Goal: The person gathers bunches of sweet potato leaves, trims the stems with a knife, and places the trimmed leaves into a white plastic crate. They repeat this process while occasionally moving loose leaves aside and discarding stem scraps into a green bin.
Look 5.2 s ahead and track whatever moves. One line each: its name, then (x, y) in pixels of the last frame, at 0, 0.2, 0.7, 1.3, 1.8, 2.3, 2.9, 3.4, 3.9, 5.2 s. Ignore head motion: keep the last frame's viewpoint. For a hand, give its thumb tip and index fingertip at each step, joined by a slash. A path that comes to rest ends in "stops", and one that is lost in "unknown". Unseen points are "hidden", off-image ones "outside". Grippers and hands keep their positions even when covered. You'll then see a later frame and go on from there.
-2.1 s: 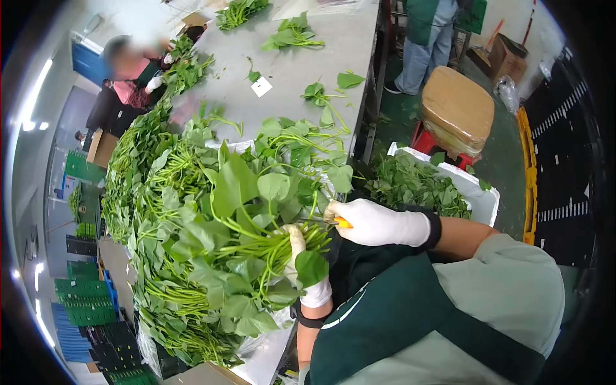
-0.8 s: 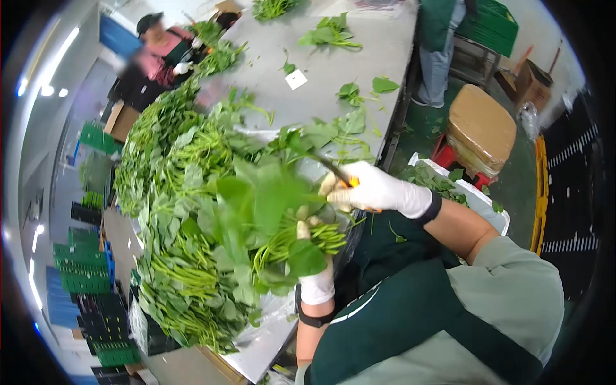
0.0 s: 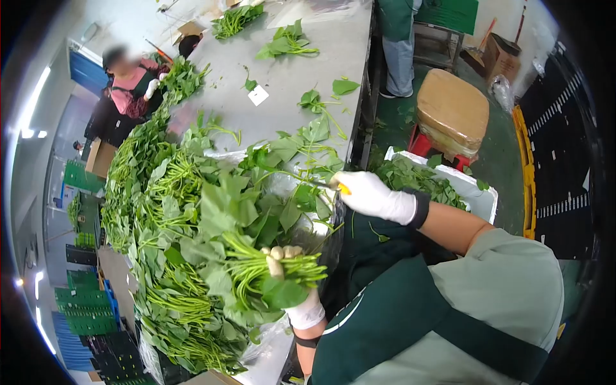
orange utility knife: (339, 188) (330, 151) (333, 142) (323, 191) (311, 221) (332, 211) (342, 217) (341, 167) (291, 152) (291, 152)
large bunch of sweet potato leaves: (246, 252) (246, 253) (241, 244) (237, 254) (248, 251) (255, 248) (257, 242) (251, 229) (246, 224) (281, 165)
leafy sweet potato sprig: (279, 154) (286, 149) (253, 90) (238, 196) (241, 220) (239, 225) hidden hidden hidden hidden
left hand: (268, 258)/(267, 250) (271, 256)/(268, 249) (269, 251)/(266, 244) (272, 239)/(270, 226) (288, 242)/(289, 228) (285, 233)/(287, 229) (297, 237)/(294, 228) (276, 231)/(270, 224) (326, 244)/(314, 229) (318, 260)/(307, 245)
right hand: (337, 193)/(333, 186) (333, 155)/(331, 149) (309, 137)/(310, 140) (310, 214)/(310, 212) (302, 235)/(304, 221) (319, 224)/(316, 215) (346, 224)/(340, 217) (345, 173)/(342, 164) (319, 223)/(289, 200) (320, 193)/(303, 173)

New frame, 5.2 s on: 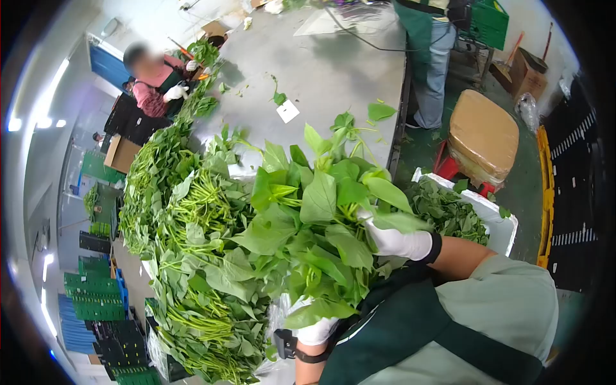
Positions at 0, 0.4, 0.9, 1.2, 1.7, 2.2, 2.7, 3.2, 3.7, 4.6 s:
orange utility knife: (324, 185) (324, 185) (324, 185) (324, 185) (324, 185) (324, 185) (324, 185) (324, 185) (328, 203) (436, 197)
large bunch of sweet potato leaves: (321, 223) (334, 235) (348, 215) (385, 149) (390, 115) (312, 24) (317, 59) stops
loose leaf and stem scraps: hidden hidden hidden (339, 233) (339, 233) (339, 233) (339, 233) (342, 230) (336, 237) (426, 231)
left hand: (344, 299)/(334, 284) (287, 274)/(280, 258) (273, 286)/(268, 284) (329, 298)/(318, 282) (336, 294)/(322, 282) (328, 284)/(318, 274) (323, 281)/(315, 272) (330, 292)/(325, 284) (341, 261)/(304, 250) (379, 287)/(376, 268)
right hand: (354, 239)/(337, 215) (358, 228)/(349, 215) (388, 191)/(372, 189) (394, 180)/(381, 181) (397, 140)/(381, 138) (324, 41)/(326, 37) (339, 62)/(342, 45) (343, 190)/(332, 154) (341, 205)/(337, 191) (447, 207)/(445, 195)

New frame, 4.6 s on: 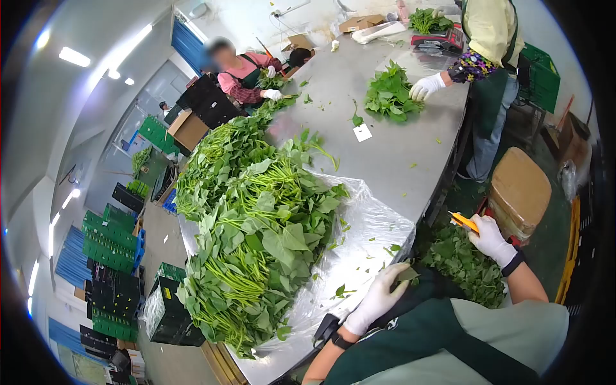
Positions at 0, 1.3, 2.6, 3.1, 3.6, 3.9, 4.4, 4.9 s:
orange utility knife: (466, 223) (359, 238) (339, 262) (353, 240) (358, 231) (354, 244) (345, 243) (342, 257)
broad-leaved sweet potato sprig: hidden hidden (311, 328) (318, 316) (313, 317) (312, 287) (305, 280) (344, 278)
left hand: (406, 282)/(407, 264) (231, 320)/(193, 316) (267, 315)/(276, 311) (294, 284)/(305, 289) (283, 274)/(293, 278) (264, 275)/(273, 274) (277, 274)/(285, 272) (337, 277)/(314, 244)
right hand: (473, 235)/(473, 224) (369, 239)/(361, 231) (345, 265)/(334, 255) (355, 252)/(352, 244) (357, 236)/(357, 227) (348, 252)/(346, 244) (335, 254)/(331, 247) (334, 267)/(334, 256)

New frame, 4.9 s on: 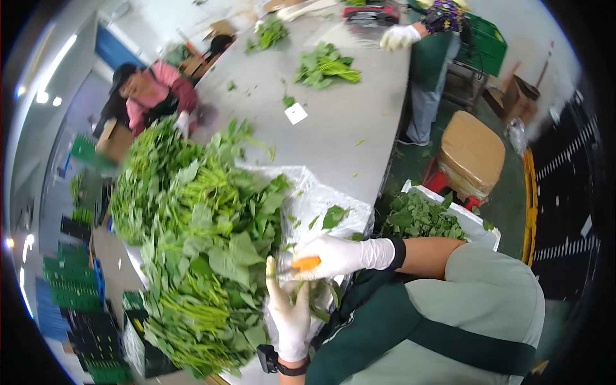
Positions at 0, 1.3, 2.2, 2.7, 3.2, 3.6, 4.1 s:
orange utility knife: (304, 264) (344, 182) (332, 232) (332, 232) (235, 287) (190, 315) (191, 306)
bunch of sweet potato leaves: hidden (180, 310) (180, 310) (170, 319) (152, 311) (169, 323) (146, 309)
left hand: (305, 288)/(269, 259) (263, 329)/(251, 317) (201, 328)/(201, 308) (183, 336)/(181, 322) (170, 330)/(156, 314) (178, 328)/(163, 311) (148, 313)/(136, 309)
right hand: (299, 281)/(295, 266) (331, 180)/(328, 187) (322, 233)/(320, 238) (321, 234)/(319, 237) (221, 300)/(212, 290) (187, 330)/(179, 318) (178, 307)/(174, 305)

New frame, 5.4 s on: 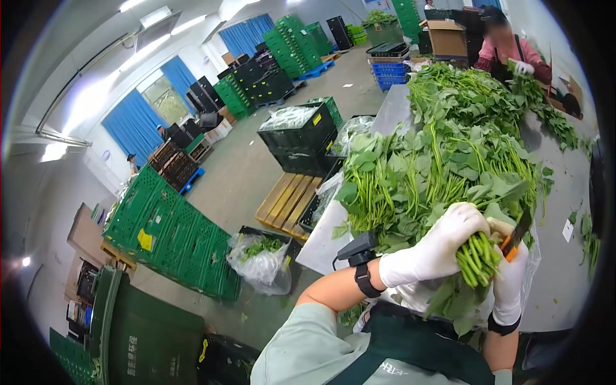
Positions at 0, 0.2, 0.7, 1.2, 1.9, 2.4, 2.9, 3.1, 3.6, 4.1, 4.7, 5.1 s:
orange utility knife: (512, 244) (531, 273) (516, 275) (519, 280) (506, 365) outside (479, 384) (479, 381) (496, 329) (475, 306) stops
bunch of sweet potato leaves: (474, 268) (496, 283) (466, 293) (467, 298) (476, 343) (472, 361) (572, 217) (550, 246) (545, 257) stops
bunch of sweet potato leaves: hidden hidden hidden hidden hidden hidden hidden hidden (362, 179) (362, 179) (364, 168) (355, 168)
left hand: (481, 256)/(486, 236) (500, 271)/(520, 243) (496, 294)/(517, 241) (499, 298)/(509, 277) (506, 360)/(509, 357) (501, 380)/(507, 375) (565, 295)/(570, 299) (531, 301)/(549, 307) (442, 245)/(455, 230) (363, 199)/(401, 197) (357, 199)/(378, 200) (351, 202)/(363, 201)
right hand: (487, 245)/(491, 223) (517, 265)/(518, 246) (504, 277)/(509, 268) (514, 278)/(517, 268) (505, 365)/(511, 364) outside outside (474, 384)/(478, 382) (489, 330)/(486, 328) (469, 311)/(466, 308) (469, 308)/(468, 306) (471, 307)/(469, 304)

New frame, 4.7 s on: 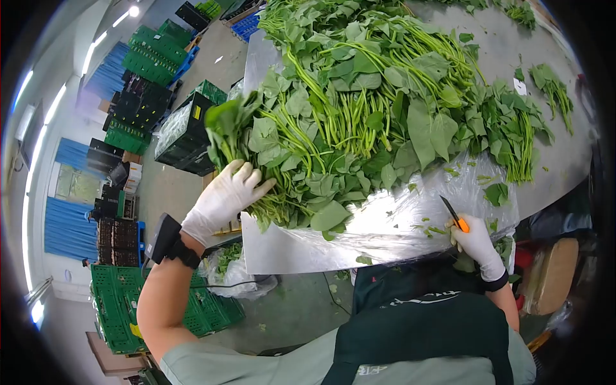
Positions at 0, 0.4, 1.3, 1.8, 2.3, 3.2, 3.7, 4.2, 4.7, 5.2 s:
orange utility knife: (460, 222) (461, 221) (457, 219) (274, 191) (263, 186) (266, 182) (316, 184) (401, 232) (486, 251) (518, 275)
bunch of sweet potato leaves: (239, 149) (231, 154) (203, 160) (204, 164) (205, 176) (240, 214) (252, 251) (341, 242) (434, 260) (494, 284)
small handful of sweet potato stems: hidden hidden (264, 188) (250, 193) (242, 193) (238, 198) (254, 206) (298, 159) hidden hidden
left hand: (246, 193)/(270, 179) (244, 199)/(255, 190) (223, 205)/(226, 197) (219, 206)/(222, 199) (225, 214)/(225, 206) (272, 235)/(262, 221) (254, 264)/(236, 254) (365, 260)/(354, 235) (458, 273)/(461, 248) (520, 293)/(521, 285)
right hand: (453, 230)/(450, 228) (455, 229)/(450, 226) (450, 226)/(447, 227) (256, 194)/(249, 185) (245, 190)/(242, 188) (250, 191)/(247, 180) (293, 195)/(292, 177) (380, 236)/(376, 220) (480, 258)/(483, 243) (516, 277)/(520, 272)

